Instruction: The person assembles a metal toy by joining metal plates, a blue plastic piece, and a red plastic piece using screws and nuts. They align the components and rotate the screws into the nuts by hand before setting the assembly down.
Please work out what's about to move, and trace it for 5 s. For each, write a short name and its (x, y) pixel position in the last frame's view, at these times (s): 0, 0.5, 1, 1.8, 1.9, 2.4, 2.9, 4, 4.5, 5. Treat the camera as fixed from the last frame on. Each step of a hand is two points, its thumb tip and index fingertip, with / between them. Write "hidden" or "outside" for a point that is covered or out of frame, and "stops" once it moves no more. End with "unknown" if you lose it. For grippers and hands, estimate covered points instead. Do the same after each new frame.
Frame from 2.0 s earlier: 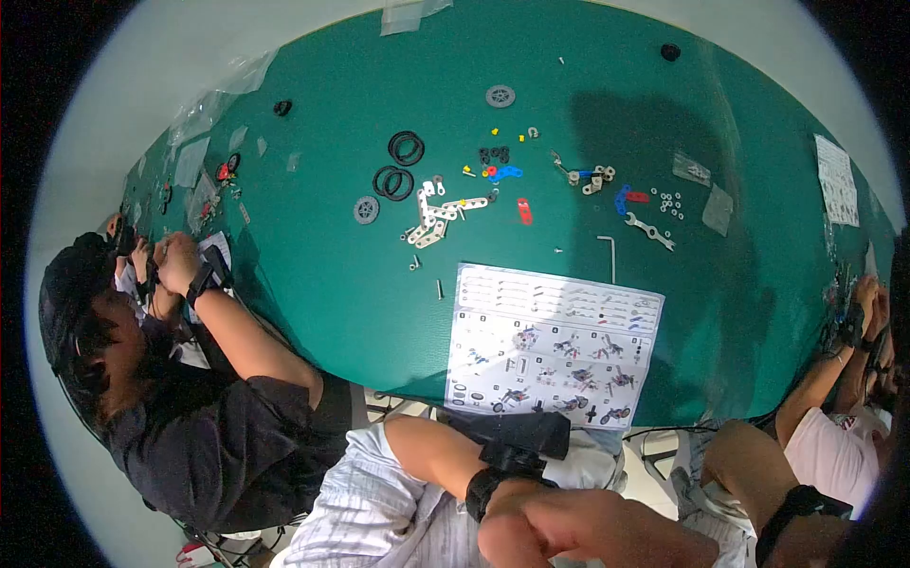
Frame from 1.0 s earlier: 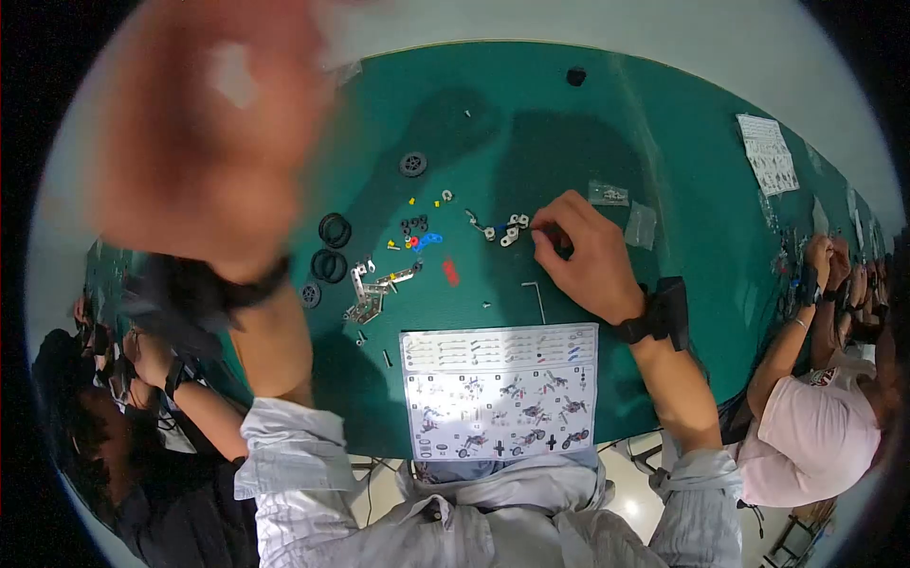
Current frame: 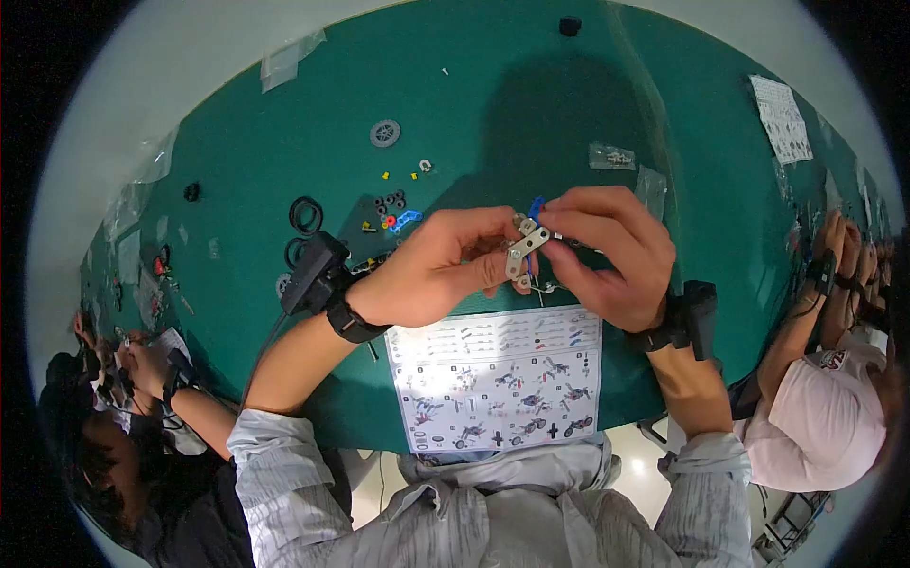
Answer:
metal plate assembly with blue strip: (526, 246) (528, 220) (544, 231) (541, 242) (539, 227) (545, 227) (553, 209) (540, 230) stops
left hand: (515, 260)/(525, 259) (515, 239)/(516, 228) (525, 255)/(527, 246) (519, 252)/(530, 217) (517, 252)/(525, 218) (525, 275)/(515, 241) (524, 260)/(528, 230) (527, 271)/(523, 202) (528, 275)/(526, 216) (524, 273)/(518, 223)
right hand: (549, 245)/(552, 215) (531, 258)/(554, 223) (536, 273)/(561, 215) (565, 268)/(569, 228) (574, 261)/(585, 231) (566, 260)/(585, 233) (556, 247)/(570, 235) (561, 243)/(572, 222) (561, 250)/(570, 227) (564, 247)/(571, 212)

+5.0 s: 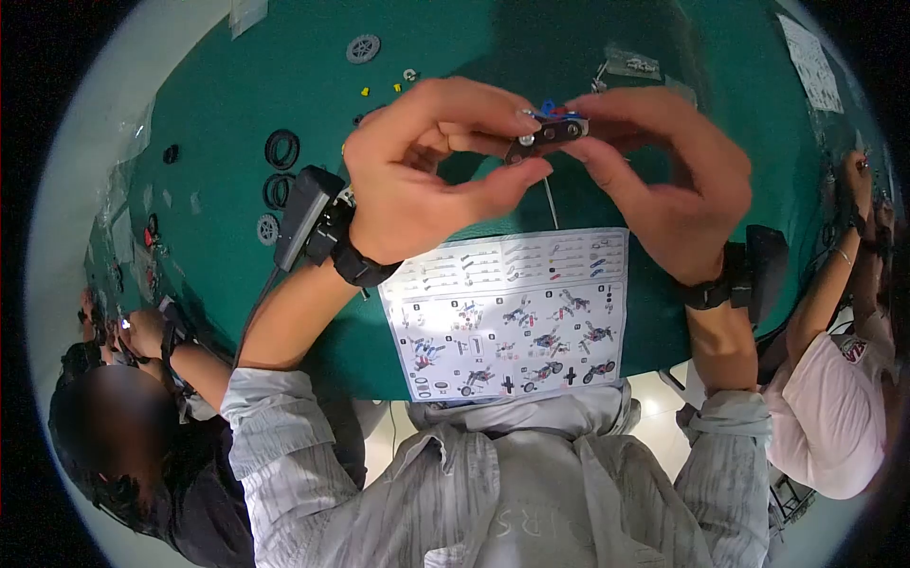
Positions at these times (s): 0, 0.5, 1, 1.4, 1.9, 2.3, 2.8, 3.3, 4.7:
metal plate assembly with blue strip: (555, 129) (556, 142) (546, 140) (540, 152) (539, 140) (535, 140) (536, 140) (549, 134) (548, 117)
left hand: (531, 181)/(518, 114) (528, 197)/(524, 142) (533, 185)/(523, 121) (536, 192)/(522, 122) (542, 176)/(527, 126) (530, 169)/(522, 128) (526, 169)/(528, 123) (523, 159)/(533, 133) (517, 140)/(531, 99)
right hand: (581, 149)/(589, 102) (574, 165)/(584, 123) (578, 171)/(578, 125) (570, 174)/(571, 139) (571, 166)/(578, 118) (571, 160)/(584, 118) (568, 140)/(575, 104) (565, 135)/(576, 117) (598, 106)/(585, 82)

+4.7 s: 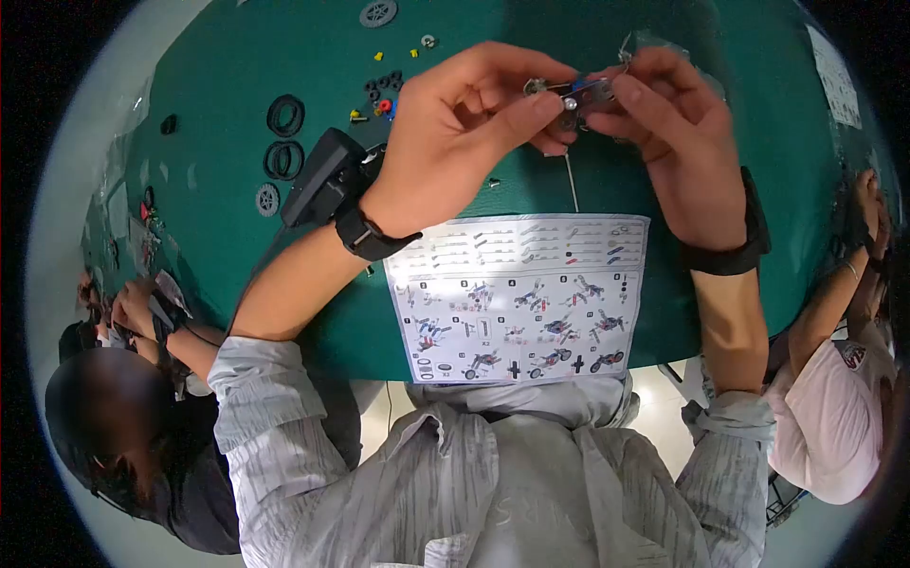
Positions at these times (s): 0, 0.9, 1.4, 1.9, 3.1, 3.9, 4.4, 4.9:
metal plate assembly with blue strip: (582, 94) (572, 115) (582, 119) (583, 116) (579, 100) (567, 112) stops
left hand: (548, 115)/(564, 73) (543, 136)/(558, 95) (546, 144)/(564, 114) (555, 148)/(568, 102) (552, 100)/(542, 123) (548, 103)/(562, 120) (546, 93)/(567, 115) (547, 94)/(564, 121)
right hand: (635, 89)/(622, 62) (613, 103)/(585, 81) (610, 107)/(589, 100) (595, 117)/(582, 109) (614, 113)/(606, 73) (595, 132)/(587, 95) (588, 125)/(580, 93) (581, 128)/(576, 99)

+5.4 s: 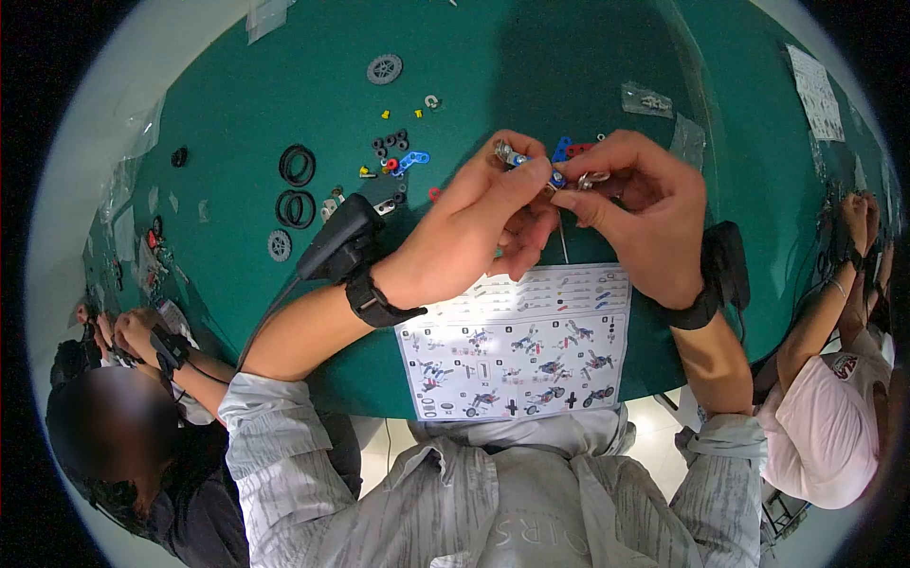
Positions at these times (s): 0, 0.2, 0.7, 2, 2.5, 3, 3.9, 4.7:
metal plate assembly with blue strip: (552, 176) (539, 181) (546, 212) (539, 163) (519, 167) (560, 218) (573, 219) (560, 224)
left hand: (529, 149)/(550, 175) (502, 130)/(550, 188) (521, 176)/(554, 230) (519, 140)/(540, 196) (533, 192)/(507, 190) (560, 251)/(549, 224) (559, 218)/(564, 199) (558, 244)/(547, 219)
right hand: (563, 199)/(569, 168) (565, 207)/(571, 178) (583, 211)/(570, 181) unknown

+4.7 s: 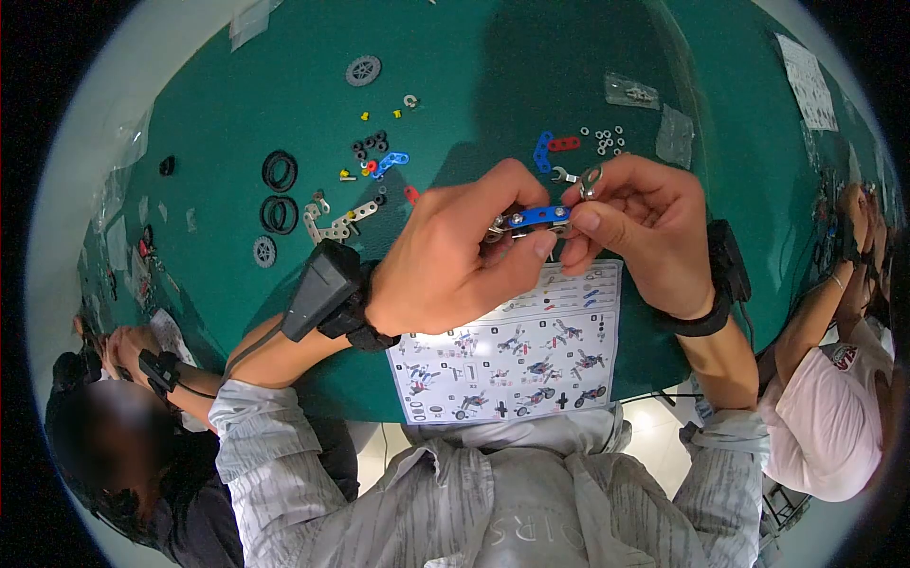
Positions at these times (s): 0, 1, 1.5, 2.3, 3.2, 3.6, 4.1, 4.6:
metal plate assembly with blue strip: (540, 220) (534, 216) (531, 210) (460, 141) (527, 248) (525, 248) (537, 241) (548, 242)
left hand: (539, 241)/(527, 216) (519, 185)/(541, 203) (528, 248)/(559, 192) (503, 175)/(518, 138) (520, 174)/(564, 255) (508, 177)/(548, 249) (541, 196)/(557, 213) (541, 208)/(554, 223)
right hand: (580, 213)/(566, 193) (561, 213)/(557, 161) (562, 248)/(590, 197) (632, 150)/(635, 141) (579, 237)/(585, 216) (576, 230)/(578, 210) (575, 232)/(583, 216) (584, 211)/(583, 187)

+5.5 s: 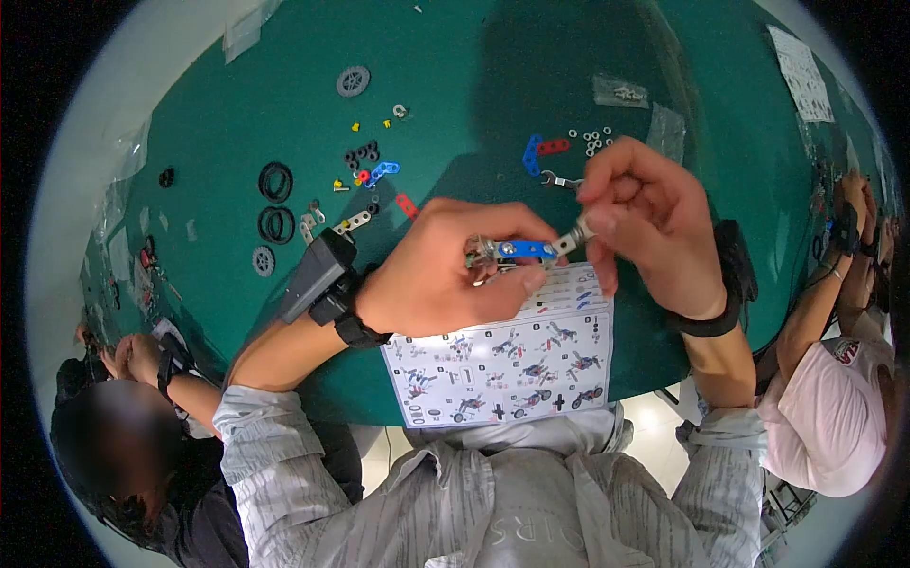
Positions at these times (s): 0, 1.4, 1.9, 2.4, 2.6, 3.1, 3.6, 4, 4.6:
metal plate assembly with blue strip: (529, 251) (510, 276) (511, 271) (514, 259) (510, 259) (503, 244) (447, 149) stops
left hand: (534, 275)/(548, 245) (518, 250)/(526, 290) (523, 265)/(533, 287) (519, 273)/(539, 282) (519, 276)/(540, 282) (517, 255)/(530, 262) (448, 153)/(464, 175) (452, 158)/(470, 176) (457, 148)/(476, 170)
right hand: (586, 230)/(582, 197) (555, 284)/(546, 273) (554, 277)/(547, 255) (558, 270)/(558, 246) (556, 273)/(556, 248) (556, 254)/(557, 218) (555, 225)/(566, 210) (512, 279)/(522, 260) (530, 240)/(538, 221)

